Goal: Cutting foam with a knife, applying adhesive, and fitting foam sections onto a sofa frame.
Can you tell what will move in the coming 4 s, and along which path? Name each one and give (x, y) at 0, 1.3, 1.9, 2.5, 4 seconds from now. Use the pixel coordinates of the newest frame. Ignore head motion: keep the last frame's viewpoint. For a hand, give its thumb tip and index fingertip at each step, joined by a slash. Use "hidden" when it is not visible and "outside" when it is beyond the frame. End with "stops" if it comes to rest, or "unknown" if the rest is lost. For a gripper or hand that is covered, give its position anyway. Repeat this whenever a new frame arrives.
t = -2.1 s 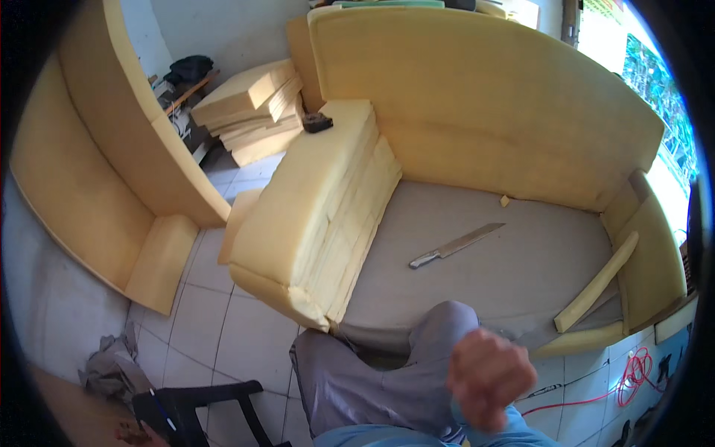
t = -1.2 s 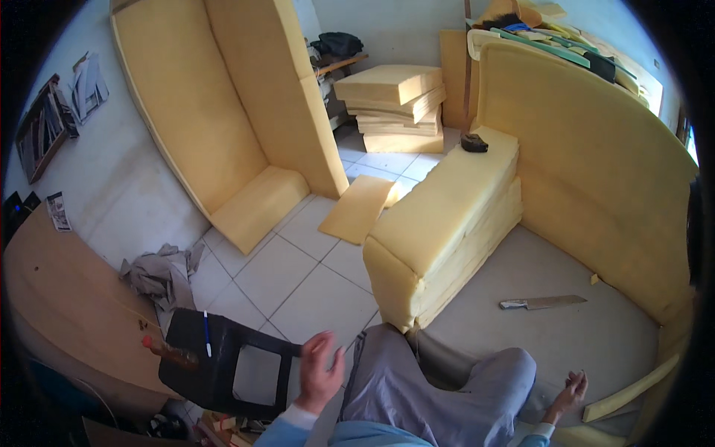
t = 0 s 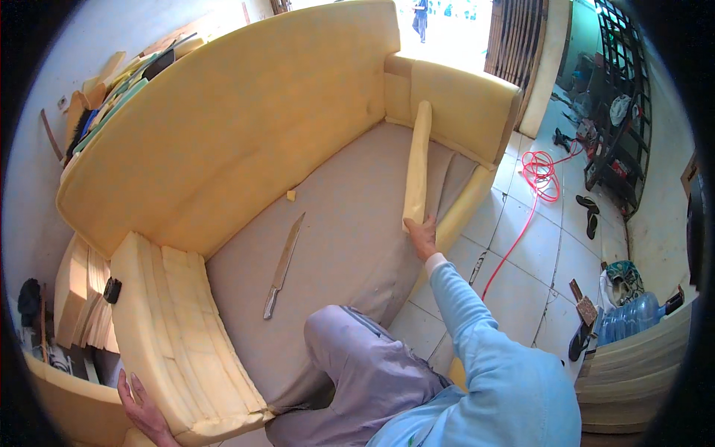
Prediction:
long narrow yellow foam strip: (418, 163) (255, 323) (239, 350) (247, 325) (250, 301)
left hand: (132, 379)/(122, 372) (264, 408)/(268, 411) (264, 381)/(266, 370) (266, 415)/(263, 413) (142, 378)/(132, 373)
right hand: (405, 218)/(422, 211) (278, 369)/(284, 352) (292, 371)/(275, 386) (268, 384)/(272, 358) (284, 351)/(283, 322)

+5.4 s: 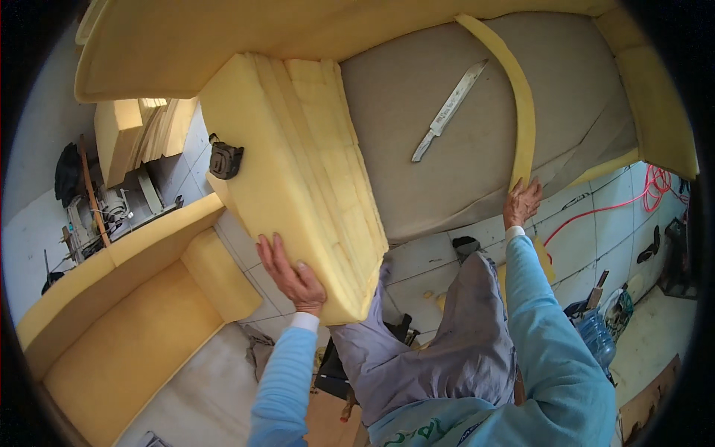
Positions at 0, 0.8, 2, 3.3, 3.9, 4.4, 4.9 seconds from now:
long narrow yellow foam strip: (522, 89) (527, 117) stops
left hand: (302, 261)/(276, 237) (300, 257)/(277, 213) (368, 231)/(355, 211) (349, 162)/(334, 143) (335, 144)/(323, 129) (331, 105)/(338, 83) (233, 110)/(248, 94)
right hand: (520, 182)/(530, 177) (369, 253)/(385, 263) (366, 246)/(378, 248) (344, 210)/(362, 199) (323, 160)/(337, 153) (312, 124)/(326, 117) (300, 80)/(305, 76)

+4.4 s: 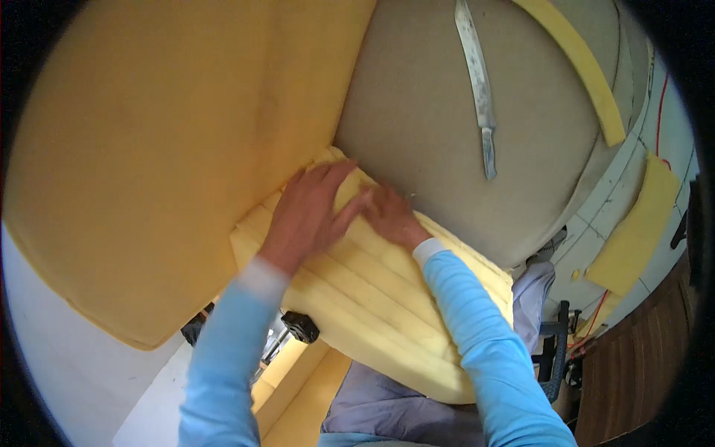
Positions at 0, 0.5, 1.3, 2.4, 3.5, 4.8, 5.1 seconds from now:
long narrow yellow foam strip: (564, 36) (564, 36) (564, 36) (564, 36) (564, 36) (454, 199) (451, 207)
left hand: (360, 201)/(348, 167) (277, 278)/(280, 245) (285, 275)/(294, 245) (271, 266)/(278, 230) (310, 242)/(298, 208) (486, 243)/(494, 227) (476, 247)/(483, 232)
right hand: (365, 207)/(375, 183) (321, 172)/(323, 160) (299, 187)/(315, 176) (372, 227)/(388, 201) (583, 170)/(598, 165) (505, 264)/(506, 249) (506, 265)/(505, 250)

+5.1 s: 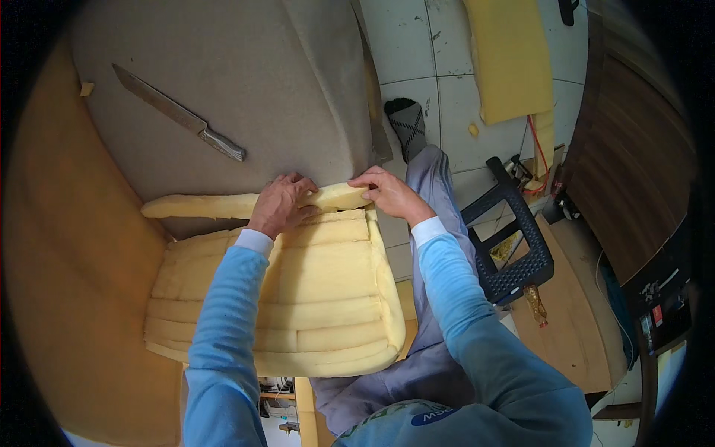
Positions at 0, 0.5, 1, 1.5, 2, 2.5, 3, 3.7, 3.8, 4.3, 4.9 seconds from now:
long narrow yellow foam strip: (250, 206) (255, 208) (262, 211) (255, 217) (257, 216) (254, 218) (263, 218) (269, 216) (268, 217) (266, 218) (253, 220)
left hand: (313, 208)/(311, 189) (314, 213)/(311, 194) (315, 216)/(316, 199) (315, 215)/(316, 199) (317, 215)/(316, 196) (313, 207)/(311, 183) (315, 211)/(321, 196) (315, 213)/(324, 200) (315, 213)/(323, 200) (314, 214)/(321, 200) (314, 213)/(316, 202)
right hand: (364, 194)/(351, 182) (364, 199)/(356, 188) (366, 200)/(356, 189) (370, 205)/(361, 197) (368, 206)/(357, 190) (367, 192)/(356, 179) (367, 203)/(355, 191) (374, 206)/(357, 193) (374, 205)/(359, 193) (369, 196)/(360, 180) (364, 198)/(358, 194)

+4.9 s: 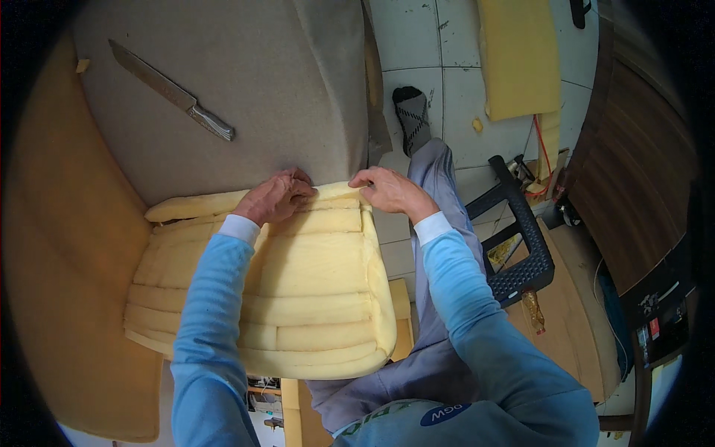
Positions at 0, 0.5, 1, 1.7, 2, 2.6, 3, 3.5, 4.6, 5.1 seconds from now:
long narrow yellow foam strip: (239, 202) (239, 203) (241, 204) (280, 195) (280, 194) (281, 202) (244, 202) (245, 209) (223, 207) (213, 205)
left hand: (307, 200)/(310, 190) (302, 203)/(308, 196) (298, 208)/(304, 197) (271, 197)/(272, 185) (271, 199)/(269, 187) (269, 212)/(273, 204) (231, 210)/(234, 201) (230, 210)/(230, 201) (201, 213)/(205, 200) (197, 210)/(192, 200)
right hand: (361, 188)/(355, 183) (342, 199)/(337, 197) (338, 196)/(337, 192) (312, 198)/(309, 193) (306, 198)/(302, 192) (311, 203)/(305, 200) (274, 199)/(266, 191) (264, 204)/(258, 203) (229, 208)/(231, 205) (217, 207)/(212, 197)

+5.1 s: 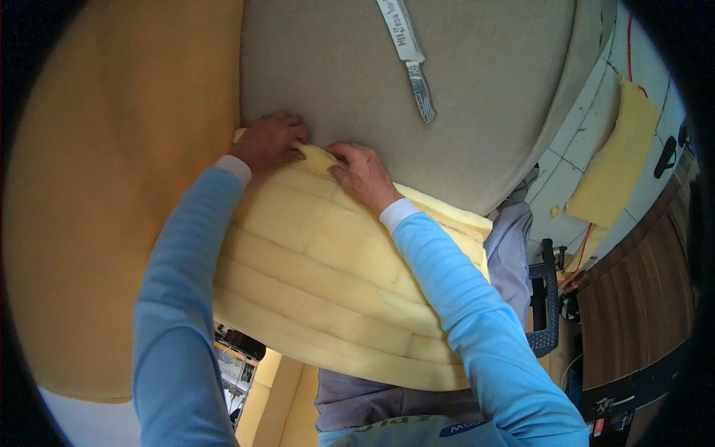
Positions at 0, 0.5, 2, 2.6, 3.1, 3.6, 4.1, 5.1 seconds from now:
long narrow yellow foam strip: (325, 160) (322, 165) (406, 193) (393, 187) (377, 182) (389, 187) (366, 179) (329, 168)
left hand: (299, 154)/(299, 140) (299, 163)/(303, 148) (282, 150)/(292, 134) (274, 152)/(282, 144) (266, 147)/(276, 140) (218, 125)/(227, 105) (201, 291)/(208, 263) (205, 297)/(220, 273)
right hand: (334, 166)/(332, 151) (332, 170)/(331, 161) (313, 157)/(311, 144) (314, 164)/(305, 161) (289, 148)/(286, 142) (274, 139)/(269, 132) (265, 145)/(266, 141) (285, 147)/(283, 143)

